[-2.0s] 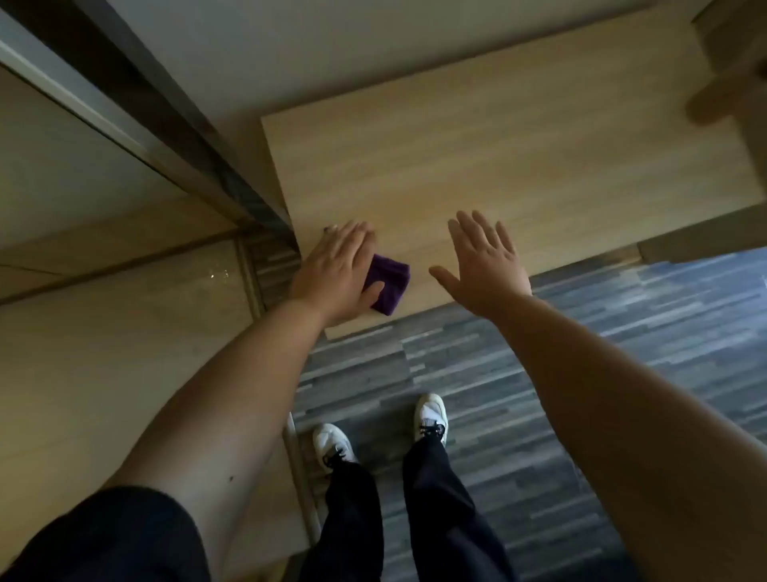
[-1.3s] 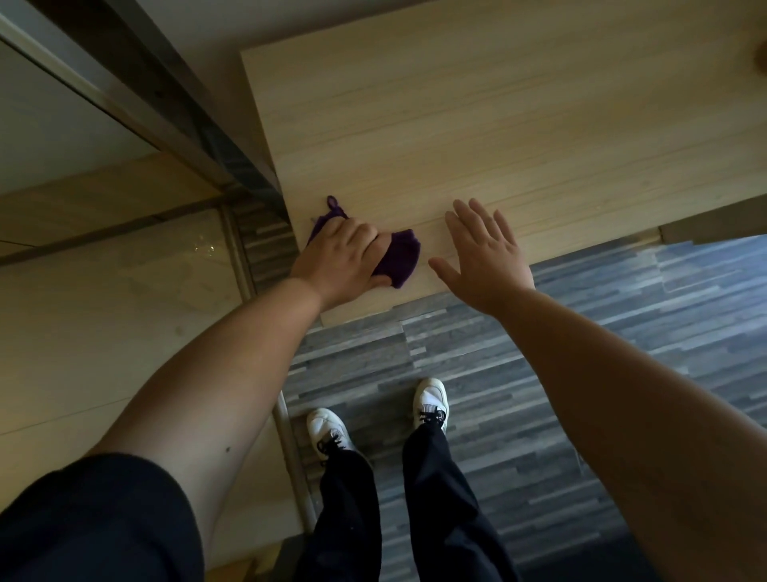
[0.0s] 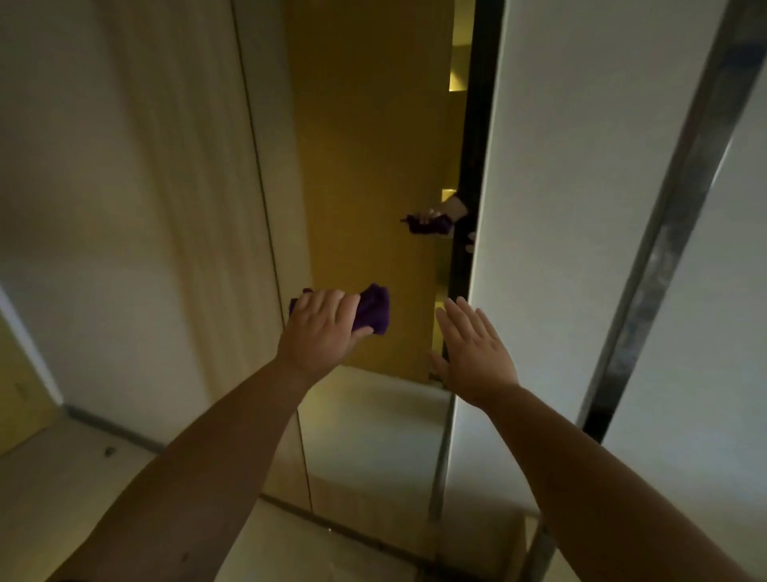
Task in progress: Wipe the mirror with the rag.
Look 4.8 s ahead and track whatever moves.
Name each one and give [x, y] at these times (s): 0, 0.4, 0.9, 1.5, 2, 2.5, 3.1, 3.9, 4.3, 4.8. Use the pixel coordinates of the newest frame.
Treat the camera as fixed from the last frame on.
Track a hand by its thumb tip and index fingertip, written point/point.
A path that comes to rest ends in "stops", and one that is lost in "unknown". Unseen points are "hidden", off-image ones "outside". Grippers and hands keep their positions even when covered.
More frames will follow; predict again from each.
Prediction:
purple rag: [350, 308] [301, 196] [288, 93] [261, 13] outside [264, 37] [277, 133] [314, 4] [319, 144] outside
left hand: [369, 324]/[347, 300] [321, 211]/[297, 189] [308, 105]/[282, 87] [279, 19]/outside outside [286, 50]/[277, 10] [296, 146]/[290, 122] [339, 15]/outside [344, 165]/[342, 133] [341, 1]/outside
right hand: [426, 344]/[438, 304] [378, 228]/[390, 186] [354, 110]/[366, 77] [338, 32]/outside [346, 35]/outside [351, 38]/[361, 6] [385, 21]/outside [394, 23]/outside [394, 22]/outside [435, 29]/outside

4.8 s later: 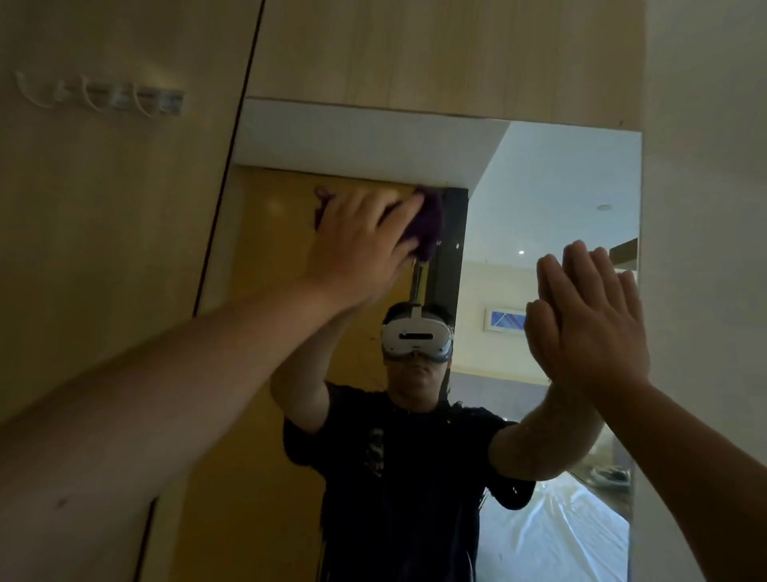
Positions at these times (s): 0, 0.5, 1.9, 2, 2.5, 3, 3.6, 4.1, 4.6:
purple rag: [382, 223] [434, 172] [518, 127] [518, 143] [497, 385] [514, 390] [587, 178] [578, 438] [446, 499]
left hand: [409, 239]/[405, 199] [472, 189]/[466, 144] [551, 131]/[547, 87] [555, 154]/[549, 109] [536, 416]/[531, 355] [539, 407]/[542, 364] [630, 196]/[624, 150] [618, 473]/[618, 416] [462, 511]/[485, 471]
right hand: [547, 301]/[552, 262] [548, 302]/[553, 263] [583, 314]/[592, 271] [586, 314]/[593, 273] [655, 307]/[654, 272] [636, 329]/[631, 295] [640, 325]/[633, 287] [681, 343]/[663, 312] [566, 419]/[579, 369]

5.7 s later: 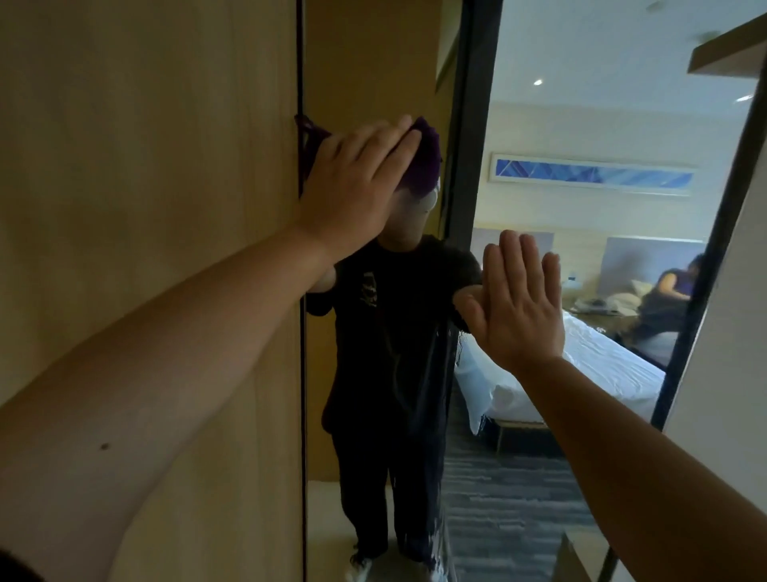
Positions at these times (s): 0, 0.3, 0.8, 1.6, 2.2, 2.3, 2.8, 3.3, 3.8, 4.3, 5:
purple rag: [374, 160] [371, 291] [365, 401] [483, 162] [438, 444] [440, 444] [565, 157] [529, 325] [521, 410] [632, 140] [572, 404]
left hand: [403, 180]/[404, 130] [406, 315]/[403, 266] [374, 401]/[398, 381] [514, 187]/[517, 136] [446, 454]/[472, 428] [453, 448]/[473, 426] [575, 181]/[601, 131] [560, 351]/[568, 305] [529, 410]/[554, 390] [658, 162]/[674, 110] [587, 418]/[605, 389]
right hand: [469, 293]/[499, 242] [471, 292]/[500, 242] [490, 303]/[522, 247] [543, 314]/[573, 266] [555, 317]/[578, 268] [576, 318]/[607, 268] [598, 333]/[625, 282] [596, 331]/[632, 282] [625, 341]/[662, 292] [632, 351]/[663, 304] [666, 362]/[688, 318]

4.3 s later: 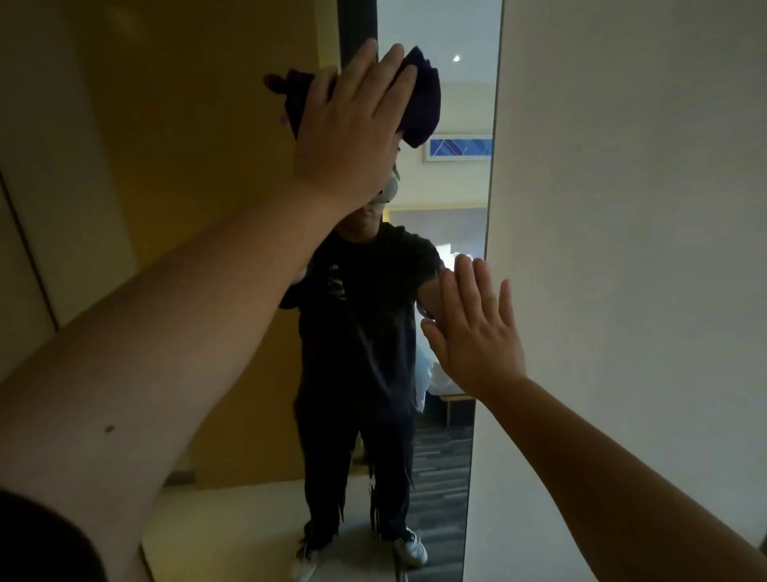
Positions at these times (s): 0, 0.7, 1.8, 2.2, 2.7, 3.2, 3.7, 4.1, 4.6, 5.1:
purple rag: [364, 103] [379, 381] [427, 404] [385, 444] [104, 464] [66, 402] [157, 462] [182, 579] [198, 382] [253, 577]
left hand: [394, 125]/[397, 69] [394, 393]/[410, 361] [442, 414]/[460, 387] [394, 452]/[415, 425] [113, 471]/[143, 433] [81, 410]/[96, 371] [188, 470]/[183, 441] [199, 578]/[216, 551] [221, 395]/[222, 360] outside/[281, 558]
right hand: [428, 321]/[451, 270] [456, 327]/[465, 282] [519, 373]/[519, 338] [512, 413]/[510, 385] [275, 455]/[280, 416] [224, 433]/[247, 375] [231, 417]/[240, 373] [234, 418]/[243, 376] [322, 468]/[339, 427] [324, 460]/[335, 428]

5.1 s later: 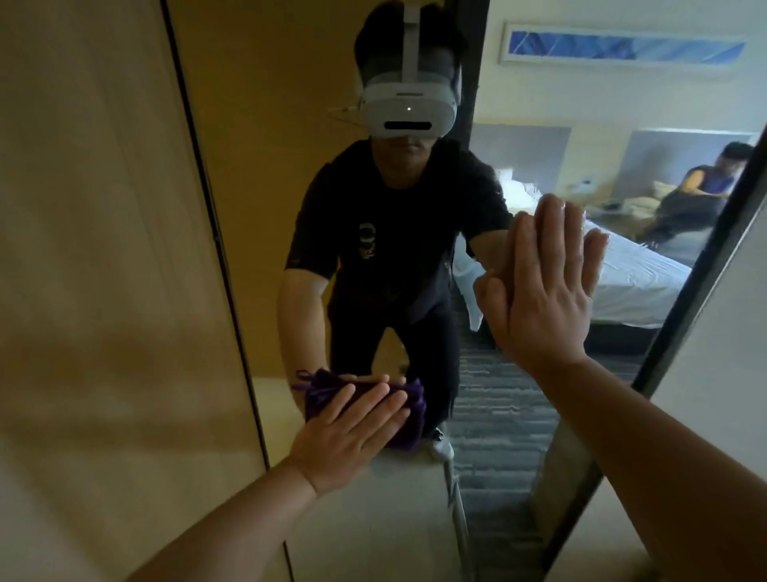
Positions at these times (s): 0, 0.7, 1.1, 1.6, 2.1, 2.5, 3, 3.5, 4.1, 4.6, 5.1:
purple rag: [366, 414] [489, 90] [446, 388] [510, 208] [532, 263] [504, 404] [721, 67] [570, 415] [747, 113] [612, 399] [623, 422]
left hand: [374, 426]/[402, 398] [517, 119]/[544, 46] [461, 402]/[487, 373] [526, 206]/[550, 171] [559, 290]/[584, 239] [529, 412]/[543, 389] [707, 94]/outside [581, 427]/[610, 399] [749, 117]/outside [618, 415]/[653, 385] [617, 409]/[630, 374]
right hand: [493, 267]/[530, 211] [564, 270]/[599, 208] [561, 268]/[601, 210] [620, 263]/[657, 203] [619, 269]/[642, 217] [645, 282]/[659, 230] [699, 324]/[707, 257] [685, 315]/[696, 259] outside [750, 276]/outside [756, 298]/outside

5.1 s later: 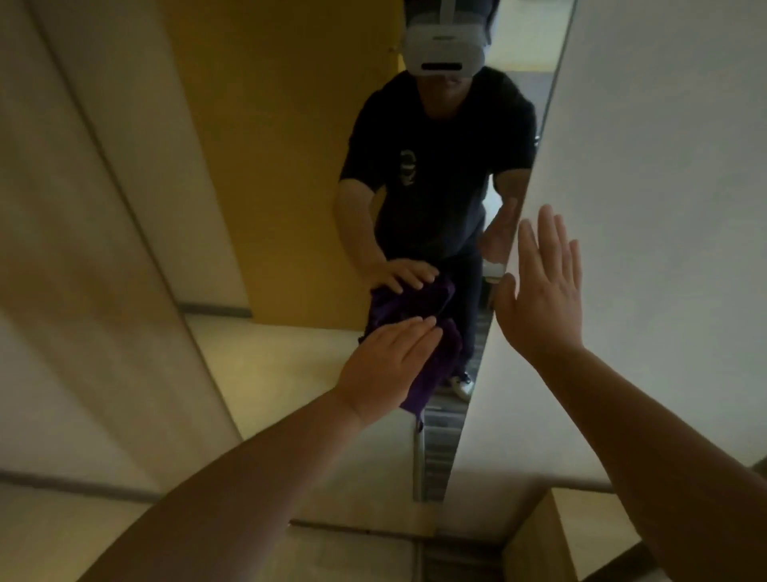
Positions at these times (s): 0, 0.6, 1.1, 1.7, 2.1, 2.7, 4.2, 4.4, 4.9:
purple rag: [417, 360] [193, 331] [215, 388] [202, 319] [241, 395] [238, 353] [289, 291] [313, 387] [320, 409]
left hand: [414, 350]/[433, 327] [178, 328]/[192, 297] [201, 386]/[202, 360] [220, 326]/[216, 303] [260, 400]/[256, 386] [248, 354]/[251, 344] [310, 307]/[306, 274] [324, 393]/[333, 377] [324, 412]/[339, 402]
right hand: [513, 272]/[529, 218] [265, 356]/[290, 316] [290, 389]/[297, 356] [298, 381]/[303, 355] [299, 379]/[304, 356] [345, 387]/[352, 360] [371, 383]/[382, 359] [372, 382]/[383, 359] [401, 389]/[419, 362]

